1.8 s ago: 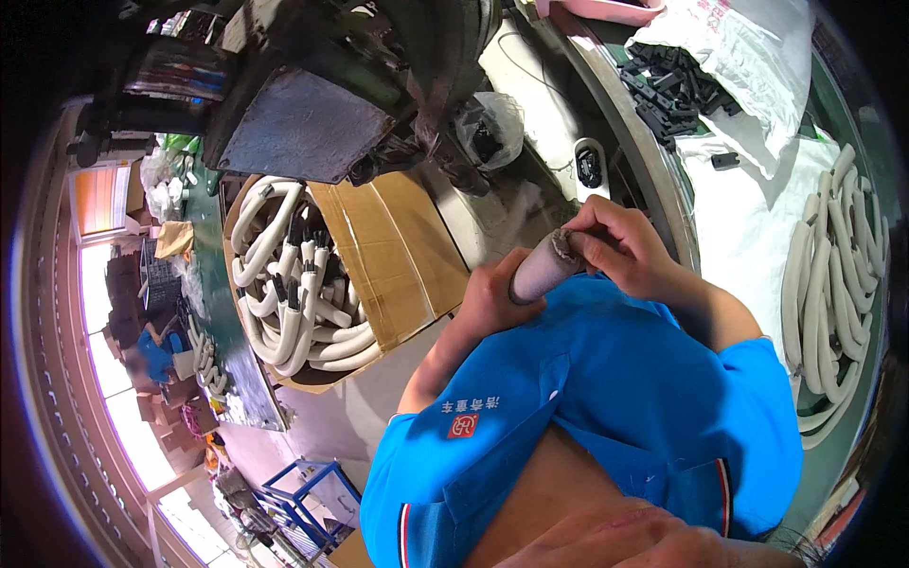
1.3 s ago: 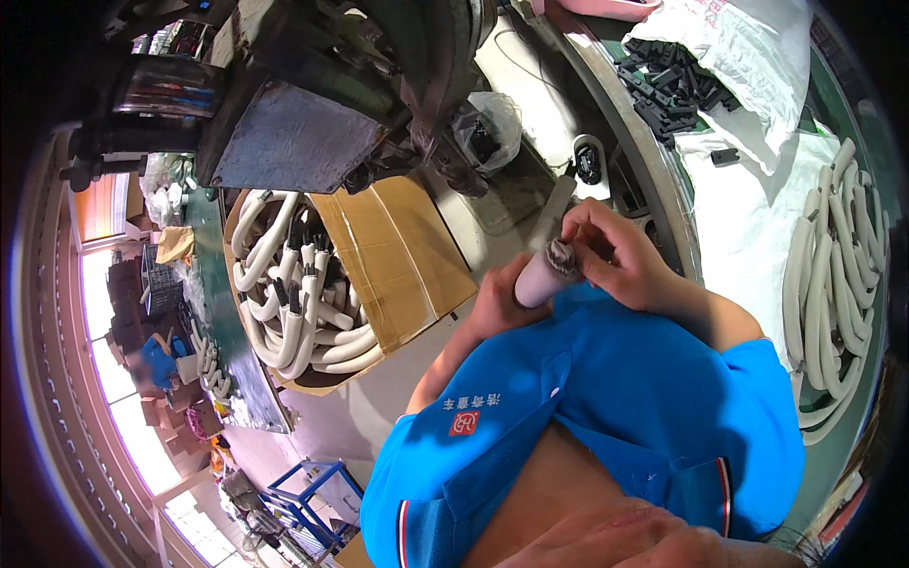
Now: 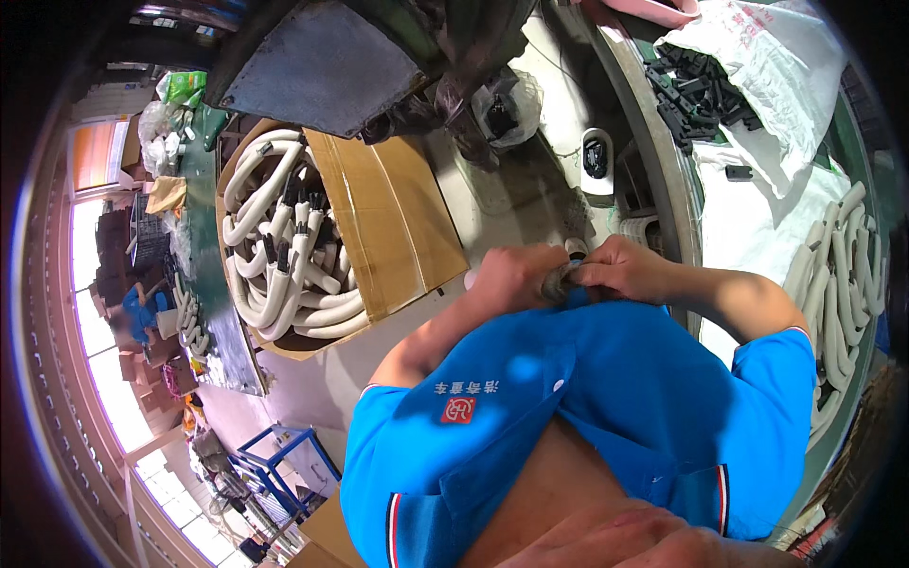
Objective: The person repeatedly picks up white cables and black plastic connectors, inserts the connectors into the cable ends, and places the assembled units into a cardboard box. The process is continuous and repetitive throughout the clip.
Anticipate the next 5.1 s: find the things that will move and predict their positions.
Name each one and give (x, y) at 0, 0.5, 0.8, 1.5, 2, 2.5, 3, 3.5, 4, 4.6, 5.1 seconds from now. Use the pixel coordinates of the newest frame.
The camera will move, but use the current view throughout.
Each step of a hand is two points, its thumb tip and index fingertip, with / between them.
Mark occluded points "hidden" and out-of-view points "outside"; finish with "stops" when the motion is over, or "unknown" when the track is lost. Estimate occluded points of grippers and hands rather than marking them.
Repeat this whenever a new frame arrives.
white padded curved tube: (554, 283) (543, 249) (521, 224) (528, 218) (524, 201) (551, 219) (554, 229) (556, 258) (527, 245) (509, 246) (503, 262)
black plastic connector: (739, 172) (739, 172) (739, 172) (739, 172) (739, 172) (739, 172) (739, 172) (739, 172) (731, 175) (599, 208) (553, 233)
left hand: (560, 293)/(559, 267) (554, 263)/(557, 224) (546, 229)/(536, 186) (552, 225)/(538, 154) (542, 205)/(530, 174) (564, 230)/(553, 191) (571, 242)/(559, 205) (568, 275)/(570, 229) (522, 270)/(516, 239) (503, 268)/(493, 240) (490, 276)/(481, 259)
right hand: (573, 272)/(598, 300) (590, 215)/(598, 234) (573, 238)/(570, 183) (535, 235)/(530, 195) (544, 242)/(545, 193) (599, 235)/(596, 190) (575, 249)/(583, 213) (574, 277)/(564, 264) (737, 182)/(739, 166) (621, 195)/(591, 192) (563, 203)/(553, 224)

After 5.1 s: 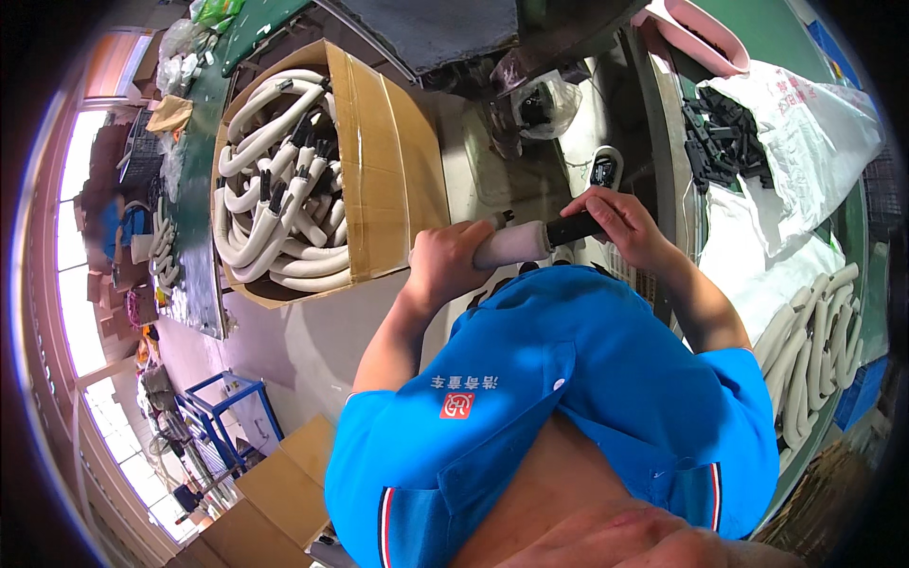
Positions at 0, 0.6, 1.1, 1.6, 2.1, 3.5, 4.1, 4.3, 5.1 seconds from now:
white padded curved tube: (510, 246) (465, 144) (475, 220) (463, 222) (459, 216) (473, 131) (464, 114) (464, 158) (242, 293)
black plastic connector: (574, 227) (507, 108) (513, 173) (497, 178) (498, 174) (521, 103) (514, 91) (517, 148) (317, 235)
left hand: (493, 257)/(489, 238) (450, 173)/(441, 145) (464, 237)/(456, 213) (452, 245)/(441, 221) (452, 244)/(441, 220) (446, 162)/(439, 131) (434, 142)/(429, 119) (435, 183)/(427, 159) (217, 265)/(201, 273)
right hand: (589, 202)/(572, 219) (525, 87)/(520, 89) (526, 111)/(524, 94) (522, 97)/(527, 86) (524, 81)/(527, 102) (540, 78)/(545, 107) (538, 63)/(548, 93) (535, 112)/(559, 138) (586, 152)/(586, 169)

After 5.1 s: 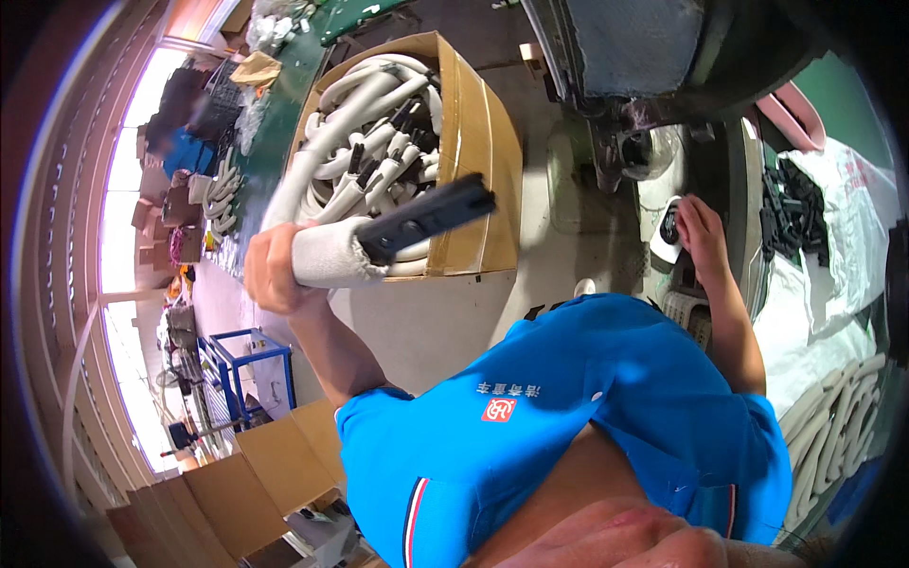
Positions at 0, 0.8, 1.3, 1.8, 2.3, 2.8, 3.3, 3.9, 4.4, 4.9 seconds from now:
white padded curved tube: (324, 253) (316, 197) stops
black plastic connector: (429, 216) (341, 146) stops
white padded curved tube: hidden hidden (845, 441) (634, 263) (597, 244) (598, 247) (599, 254) (601, 247) (591, 241) (576, 234)
black plastic connector: hidden hidden hidden hidden (763, 209) (753, 213) (683, 246) (664, 236) (662, 225) (618, 218)
left hand: (315, 217)/(298, 219) (549, 246)/(556, 217) (635, 262)/(647, 242) (637, 299)/(667, 252) (603, 263)/(602, 229) (605, 264)/(603, 232) (607, 277)/(610, 239) (607, 267)/(608, 234) (591, 262)/(597, 229) (578, 252)/(579, 224)
right hand: (682, 203)/(678, 218) (794, 437)/(802, 453) (817, 420)/(824, 413) (748, 272)/(751, 261) (770, 222)/(773, 219) (751, 226)/(762, 230) (699, 252)/(692, 230) (670, 250)/(676, 217) (672, 238)/(672, 205) (648, 212)/(633, 191)

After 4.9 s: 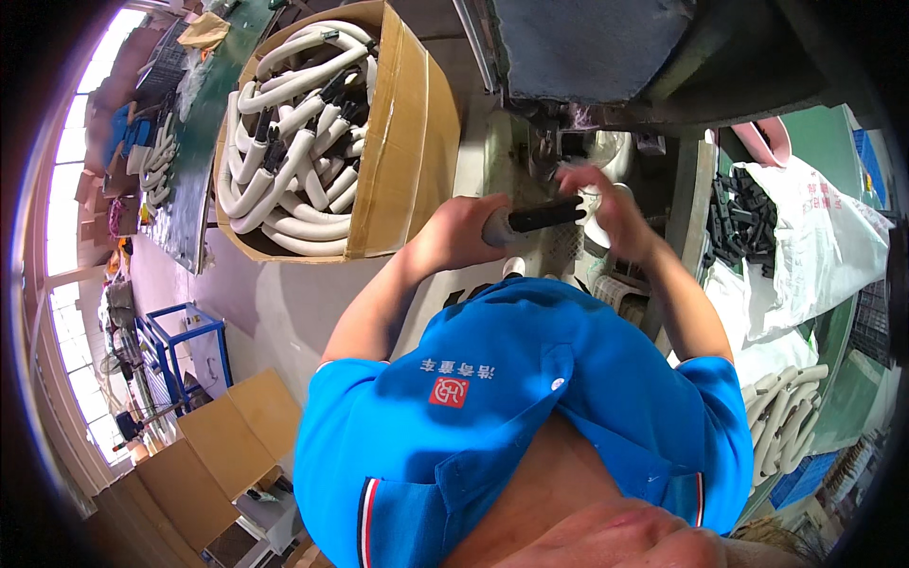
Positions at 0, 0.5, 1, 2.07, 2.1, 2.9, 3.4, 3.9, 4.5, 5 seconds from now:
white padded curved tube: (498, 229) (487, 240) (482, 245) (457, 266) (457, 267) (459, 260) (504, 200) (525, 136) (509, 138) (511, 138)
black plastic connector: (547, 214) (535, 218) (528, 221) (493, 239) (495, 240) (497, 235) (543, 187) (566, 138) (567, 133) (570, 141)
left hand: (500, 248)/(504, 218) (494, 258)/(493, 226) (486, 262)/(485, 234) (464, 283)/(456, 263) (465, 283)/(457, 263) (466, 279)/(460, 255) (505, 220)/(502, 188) (523, 154)/(521, 133) (488, 159)/(490, 124) (488, 157)/(491, 127)
right hand: (580, 213)/(566, 190) (571, 135)/(564, 118) (587, 141)/(588, 132) (583, 126)/(587, 122) (585, 126)/(590, 123) (547, 119)/(556, 125) (559, 149)/(568, 168) (583, 117)/(584, 96) (588, 110)/(582, 134) (592, 111)/(589, 136)

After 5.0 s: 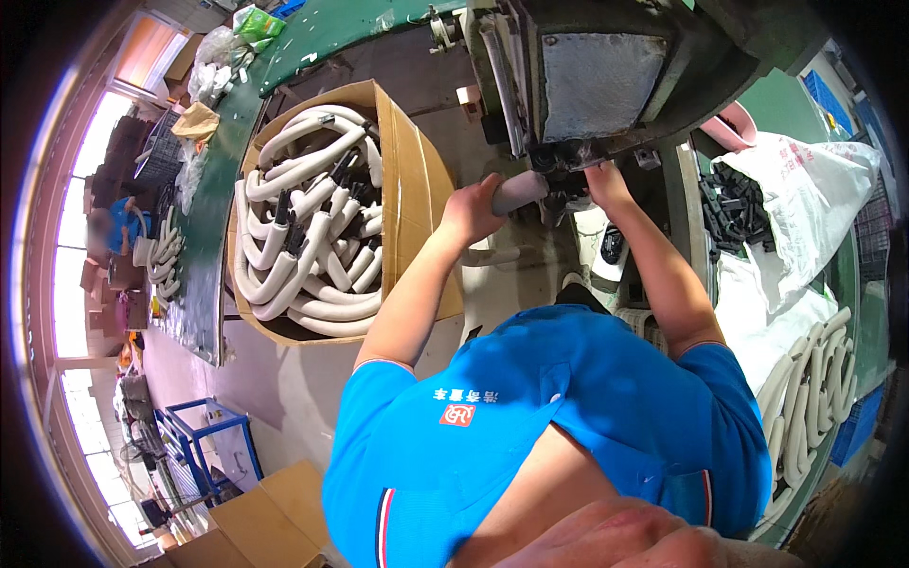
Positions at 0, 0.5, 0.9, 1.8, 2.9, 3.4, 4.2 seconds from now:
white padded curved tube: (517, 192) (517, 252) (553, 339) (636, 253) (618, 279) (633, 261) (604, 261)
black plastic connector: (568, 182) (575, 248) hidden hidden (722, 237) hidden hidden
left hand: (500, 213)/(497, 185) (490, 271)/(496, 232) (527, 352)/(529, 333) (601, 275)/(599, 225) (615, 319)/(623, 273) (634, 303)/(627, 253) (606, 295)/(596, 259)
right hand: (580, 149)/(582, 174) (576, 224)/(596, 245) (570, 318)/(594, 338) (592, 309)/(589, 291) (611, 299)/(650, 250) (646, 267)/(689, 232) (654, 257)/(661, 231)

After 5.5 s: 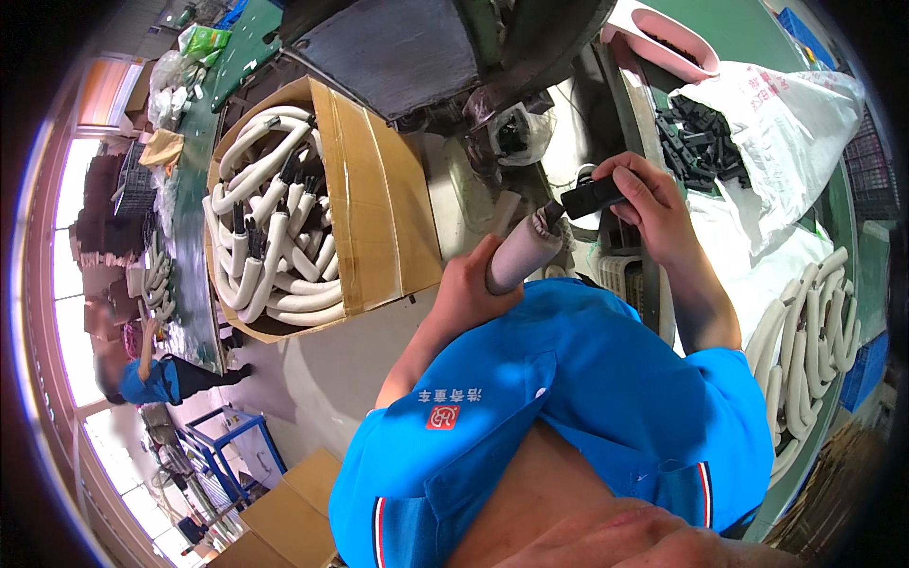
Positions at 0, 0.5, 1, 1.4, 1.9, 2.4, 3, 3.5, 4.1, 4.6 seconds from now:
white padded curved tube: (521, 254) (510, 258) (479, 243) (438, 163) (448, 194) (436, 222) (444, 233) (444, 176) (457, 164) (448, 163)
black plastic connector: (592, 196) (568, 202) (522, 205) (490, 146) (500, 155) (480, 181) (487, 191) (490, 145) (502, 143) (498, 134)
left hand: (518, 283)/(508, 252) (501, 291)/(493, 258) (463, 269)/(464, 240) (426, 194)/(426, 156) (435, 224)/(440, 192) (428, 253)/(426, 221) (438, 264)/(436, 229) (432, 207)/(427, 175) (449, 188)/(439, 163) (432, 198)/(426, 160)
right hand: (619, 174)/(600, 181) (592, 174)/(578, 187) (539, 178)/(526, 187) (501, 115)/(499, 117) (504, 138)/(503, 130) (494, 135)/(501, 124) (462, 142)/(480, 131) (496, 120)/(494, 100) (507, 122)/(509, 103) (504, 104)/(509, 105)

